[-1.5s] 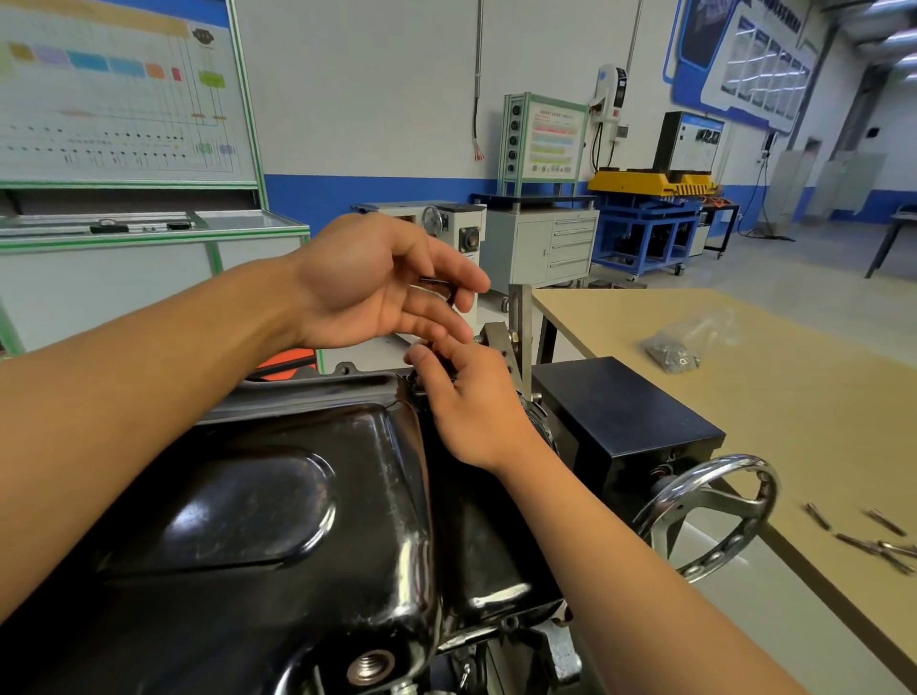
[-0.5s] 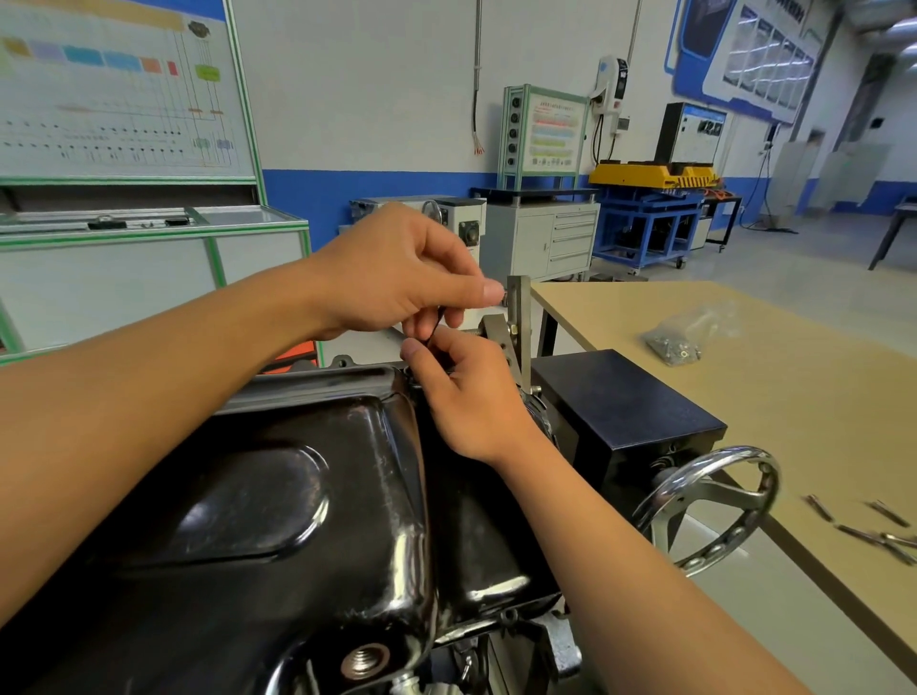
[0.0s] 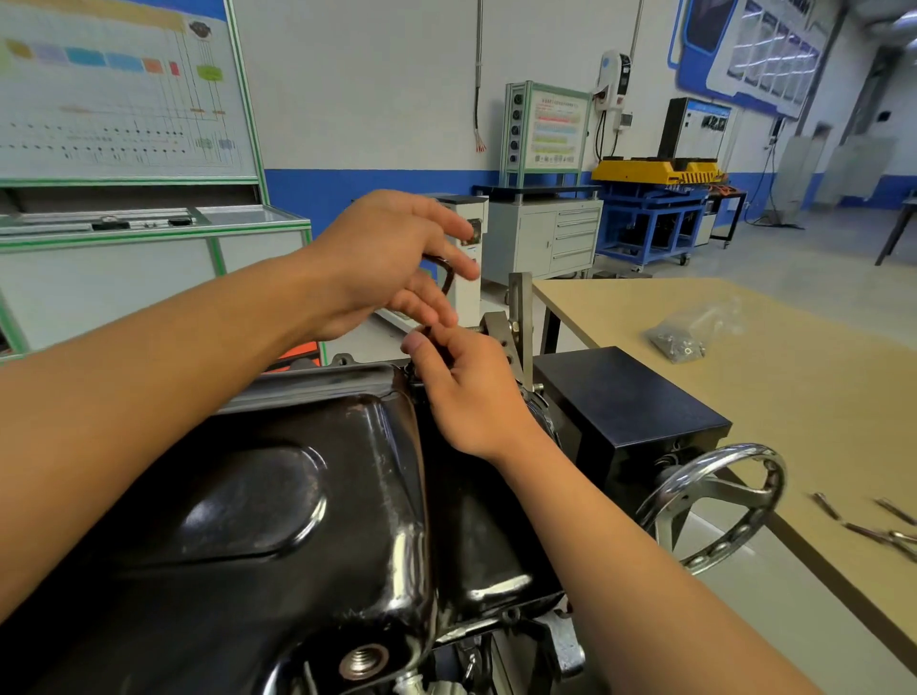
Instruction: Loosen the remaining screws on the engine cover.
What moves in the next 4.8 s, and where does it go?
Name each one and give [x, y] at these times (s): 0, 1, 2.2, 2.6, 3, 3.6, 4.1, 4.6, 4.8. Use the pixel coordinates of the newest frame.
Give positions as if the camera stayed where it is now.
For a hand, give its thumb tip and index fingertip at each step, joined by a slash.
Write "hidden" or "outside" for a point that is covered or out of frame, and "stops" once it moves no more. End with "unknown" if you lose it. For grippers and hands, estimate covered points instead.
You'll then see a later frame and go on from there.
black L-shaped hex key: [447, 284] [473, 291] [461, 305] [460, 294] [459, 283] [461, 283] [462, 283] [429, 328] [437, 322]
left hand: [436, 253]/[474, 241] [471, 270]/[503, 286] [498, 282]/[501, 282] [495, 249]/[474, 270] [447, 250]/[495, 254] [496, 250]/[470, 268] [455, 246]/[495, 263] [500, 289]/[492, 277] [475, 236]/[470, 251]
right hand: [414, 336]/[419, 372] [419, 336]/[414, 343] [408, 340]/[419, 380] [399, 322]/[415, 378] [416, 316]/[404, 375] [416, 310]/[409, 377] [414, 318]/[404, 373] [404, 319]/[412, 375] [405, 317]/[411, 373]

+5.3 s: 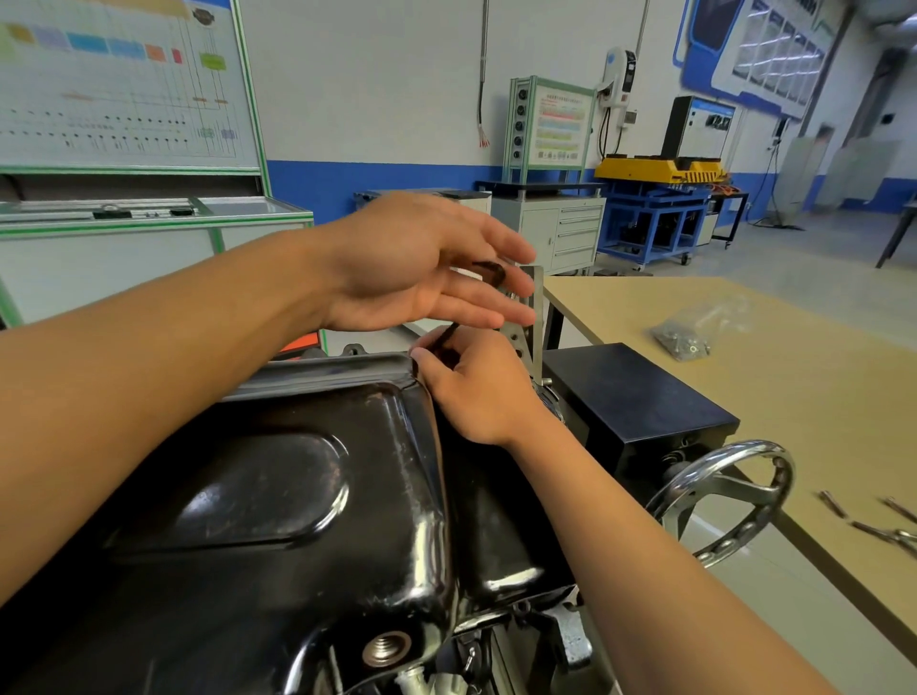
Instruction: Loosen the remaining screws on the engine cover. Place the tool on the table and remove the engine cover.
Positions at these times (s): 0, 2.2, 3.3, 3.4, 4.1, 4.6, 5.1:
black L-shaped hex key: [470, 298] [705, 232] [716, 358] [712, 350] [689, 370] [731, 362] [788, 423]
small metal screw: hidden hidden hidden [900, 560] outside stops
left hand: [488, 259]/[529, 264] [707, 257]/[698, 281] [770, 377]/[748, 379] [765, 366]/[745, 367] [731, 335]/[748, 357] [740, 315]/[781, 311] [688, 337]/[784, 262]
right hand: [418, 348]/[415, 358] [450, 402]/[448, 383] outside/[916, 562] [902, 577]/[904, 584] [676, 361]/[665, 368] [712, 376]/[705, 377] [806, 458]/[815, 465]

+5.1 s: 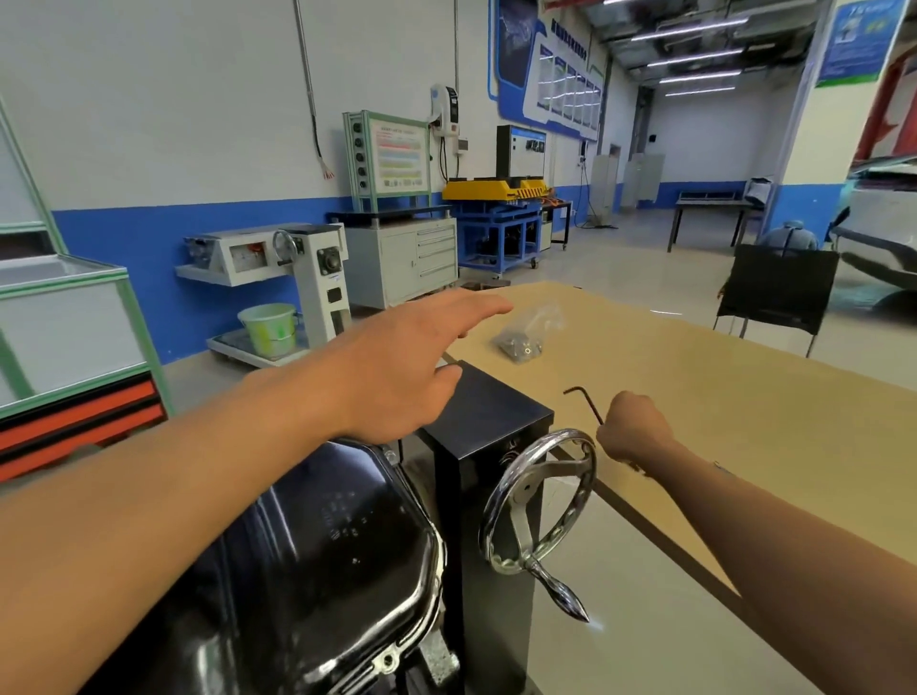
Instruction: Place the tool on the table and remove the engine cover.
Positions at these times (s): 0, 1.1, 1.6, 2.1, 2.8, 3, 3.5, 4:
black L-shaped hex key: [590, 404] [596, 435] stops
glossy black engine cover (oil pan): [258, 595] [258, 595] hidden hidden outside outside [590, 369] outside

